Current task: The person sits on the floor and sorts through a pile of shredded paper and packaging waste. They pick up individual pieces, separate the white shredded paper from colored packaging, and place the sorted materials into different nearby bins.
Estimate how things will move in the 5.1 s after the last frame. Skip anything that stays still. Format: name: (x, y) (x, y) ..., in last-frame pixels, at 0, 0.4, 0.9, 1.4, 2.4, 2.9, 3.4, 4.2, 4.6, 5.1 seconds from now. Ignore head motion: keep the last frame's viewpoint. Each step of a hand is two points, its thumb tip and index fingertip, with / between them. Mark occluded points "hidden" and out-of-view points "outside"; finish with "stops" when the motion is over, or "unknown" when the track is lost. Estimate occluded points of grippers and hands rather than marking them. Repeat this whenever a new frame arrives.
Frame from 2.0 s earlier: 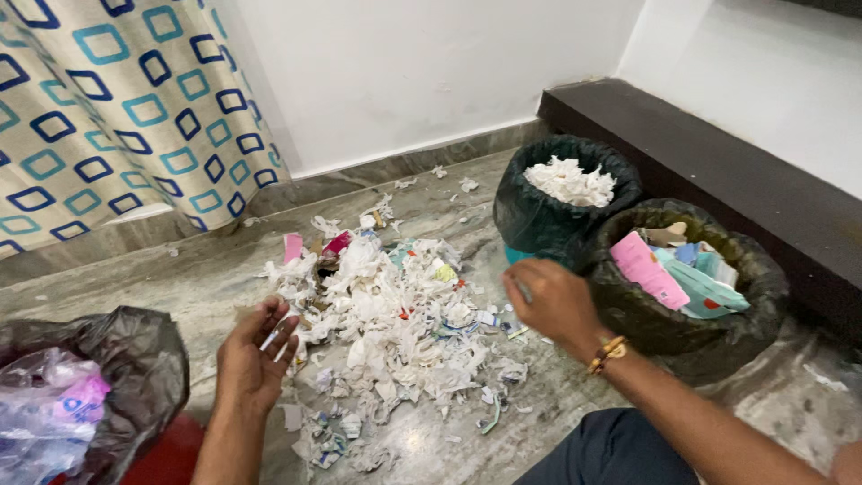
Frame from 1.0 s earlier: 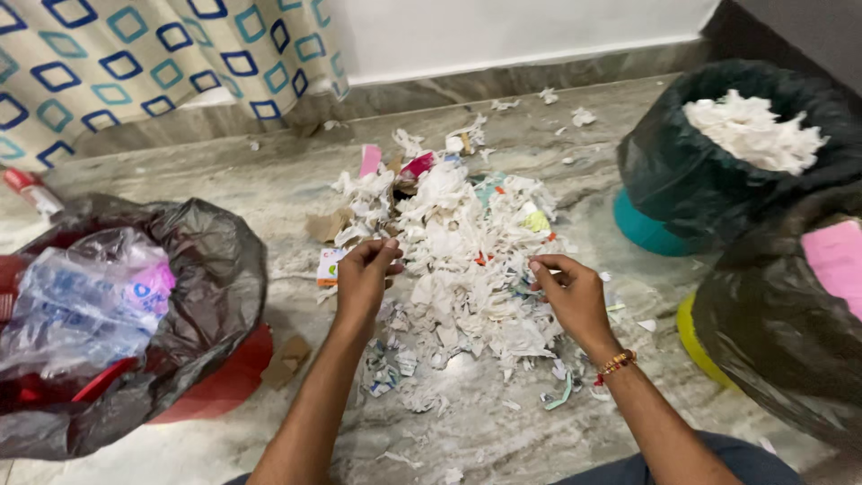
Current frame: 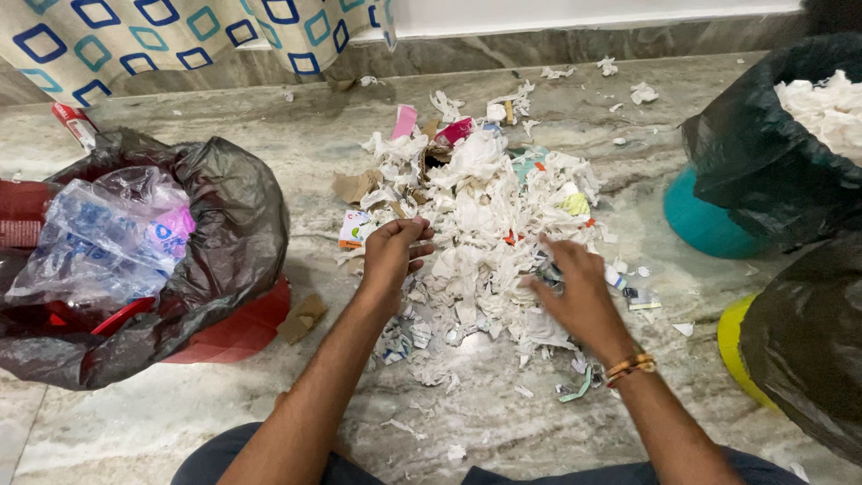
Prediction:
left hand: (418, 223)/(427, 227) (418, 222)/(427, 228) (510, 292)/(502, 244) (473, 260)/(475, 264) (472, 298)/(488, 276) (475, 296)/(488, 279) (480, 308)/(490, 283) (494, 282)/(489, 259) (503, 287)/(501, 274) (496, 269)/(496, 255)
right hand: (531, 283)/(545, 241) (532, 295)/(531, 286) (528, 284)/(521, 270) (544, 269)/(540, 257) (512, 298)/(508, 271) (514, 304)/(518, 271) (511, 295)/(506, 268) (526, 286)/(524, 261) (523, 284)/(516, 259) (523, 281)/(527, 279)

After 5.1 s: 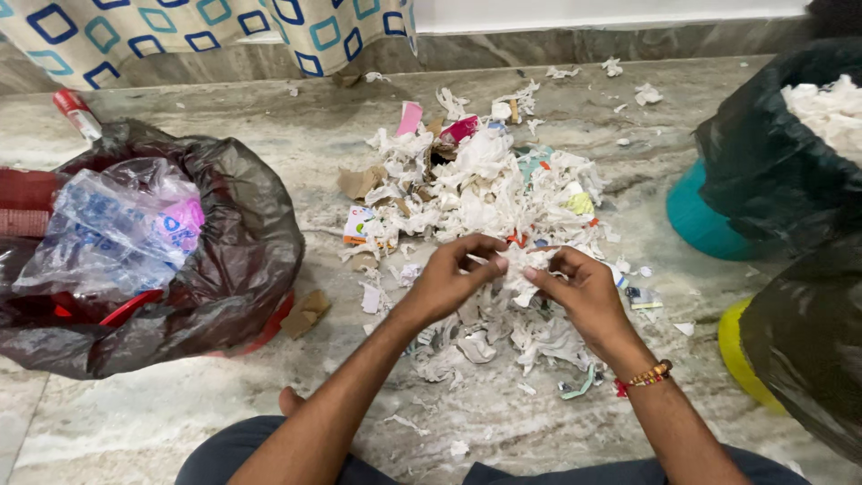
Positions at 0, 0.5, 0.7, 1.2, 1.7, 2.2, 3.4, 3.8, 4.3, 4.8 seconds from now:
clump of white shredded paper: (520, 271) (553, 272) (585, 258) outside outside outside hidden hidden hidden hidden
left hand: (505, 264)/(504, 250) (472, 223)/(475, 217) (462, 216)/(469, 212) (457, 212)/(466, 213) (465, 203)/(478, 210) (465, 203)/(478, 210) (448, 219)/(450, 218) (451, 220)/(452, 222) (449, 220)/(450, 221) (448, 254)/(432, 223)
right hand: (531, 276)/(535, 274) (560, 273)/(567, 273) (599, 260)/(608, 263) outside outside outside (554, 299)/(577, 264) (537, 333)/(538, 286) (556, 267)/(571, 247) (577, 257)/(578, 241)

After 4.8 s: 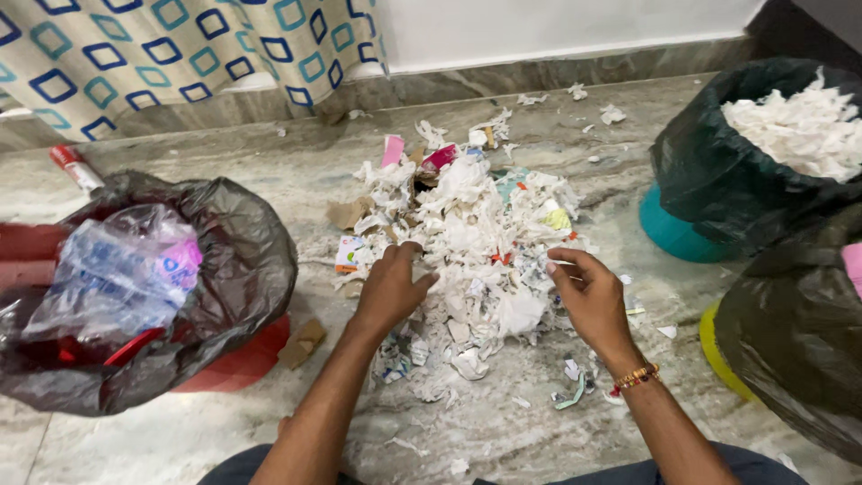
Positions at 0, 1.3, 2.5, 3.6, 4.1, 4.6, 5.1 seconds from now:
curved green packaging strip: (571, 393) (571, 393) (571, 393) (571, 393) (571, 393) (572, 357) (572, 344)
left hand: (434, 276)/(418, 249) (442, 336)/(425, 308) (440, 339)/(422, 287) (476, 427)/(465, 413) (456, 307)/(440, 280) (454, 311)/(439, 286) (455, 310)/(441, 293)
right hand: (552, 270)/(553, 255) (500, 332)/(474, 306) (546, 344)/(543, 317) (565, 285)/(565, 276) (582, 368)/(618, 316) (569, 345)/(580, 325) (566, 326)/(577, 312)

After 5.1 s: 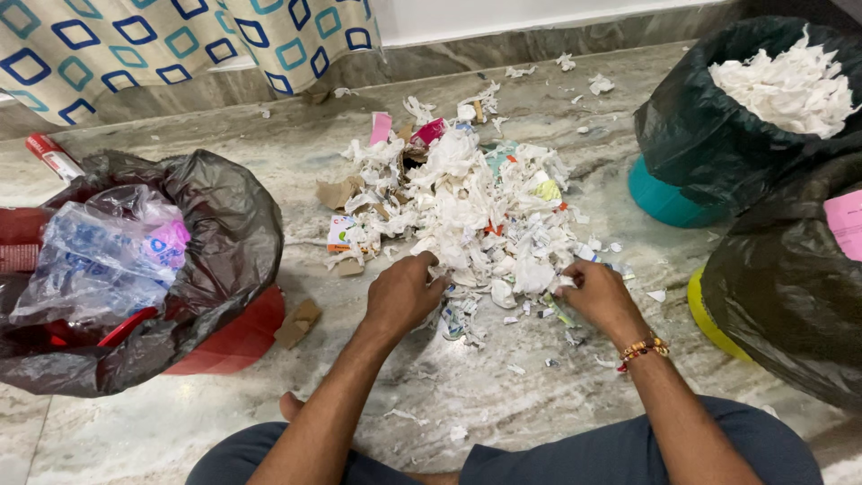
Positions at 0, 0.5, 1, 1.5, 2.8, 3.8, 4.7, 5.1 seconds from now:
clump of white shredded paper: (533, 275) (533, 275) (533, 275) (516, 286) (501, 269) (489, 281) (485, 279) (472, 281)
curved green packaging strip: (563, 313) (552, 295) (566, 260) (505, 267) hidden hidden hidden hidden
left hand: (446, 282)/(432, 267) (446, 283)/(431, 273) (437, 273)/(421, 266) (440, 277)/(423, 271) (493, 281)/(474, 264) (474, 262)/(495, 275) (483, 276)/(478, 265) (473, 277)/(466, 269)
right hand: (557, 296)/(567, 282) (556, 303)/(552, 288) (548, 269)/(556, 248) (518, 306)/(516, 247) (523, 260)/(523, 244) (499, 274)/(499, 258) (498, 273)/(495, 259) (481, 298)/(475, 256)

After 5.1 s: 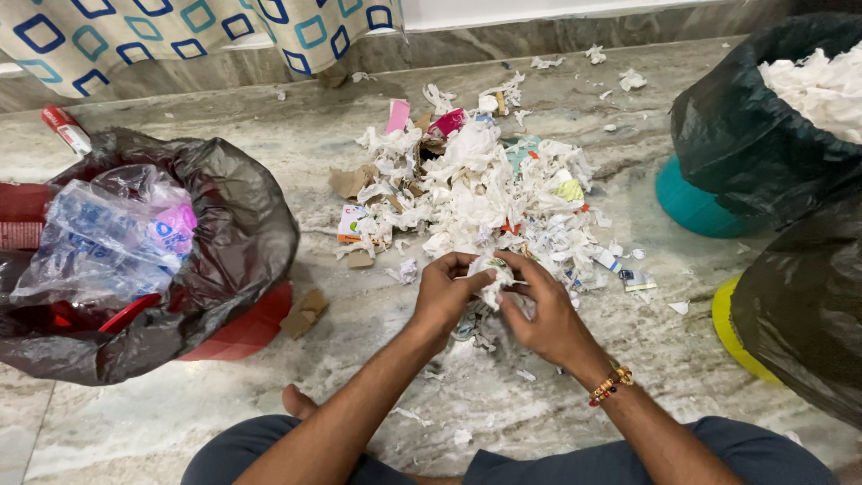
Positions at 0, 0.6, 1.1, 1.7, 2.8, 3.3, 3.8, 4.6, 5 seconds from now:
clump of white shredded paper: (490, 278) (496, 293) (520, 278) (572, 259) (673, 280) outside outside hidden hidden
left hand: (491, 274)/(484, 265) (493, 282)/(495, 275) (509, 283)/(504, 257) (422, 225)/(419, 215) (421, 232)/(422, 224) (431, 236)/(433, 228) (444, 222)/(446, 215) (432, 216)/(436, 211) (428, 216)/(433, 211)
right hand: (500, 297)/(497, 253) (507, 316)/(490, 265) (517, 290)/(512, 260) (563, 266)/(563, 244) (693, 287)/(680, 270) outside outside outside/(853, 71) (613, 222)/(620, 213)

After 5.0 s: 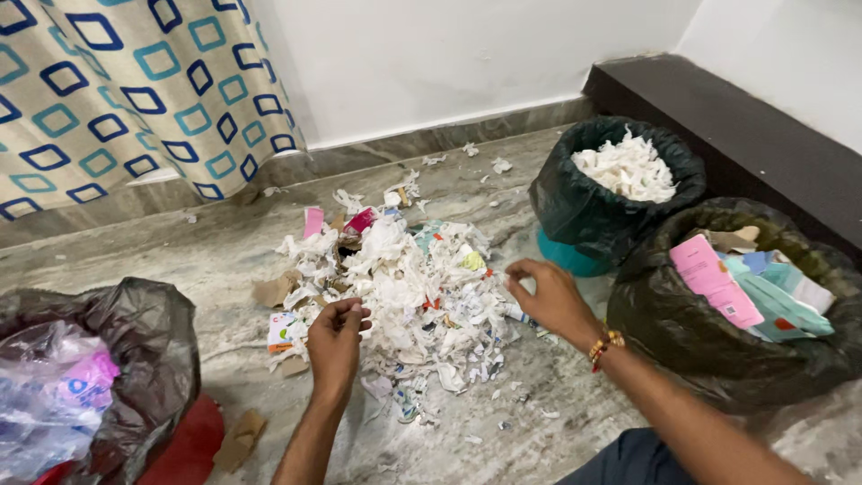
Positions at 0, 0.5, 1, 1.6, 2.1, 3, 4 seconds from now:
right hand: (508, 282)/(513, 274) (537, 329)/(544, 310) (533, 332)/(536, 319) (482, 312)/(488, 297) (508, 311)/(502, 300) (489, 327)/(492, 301) (500, 313)/(495, 298)

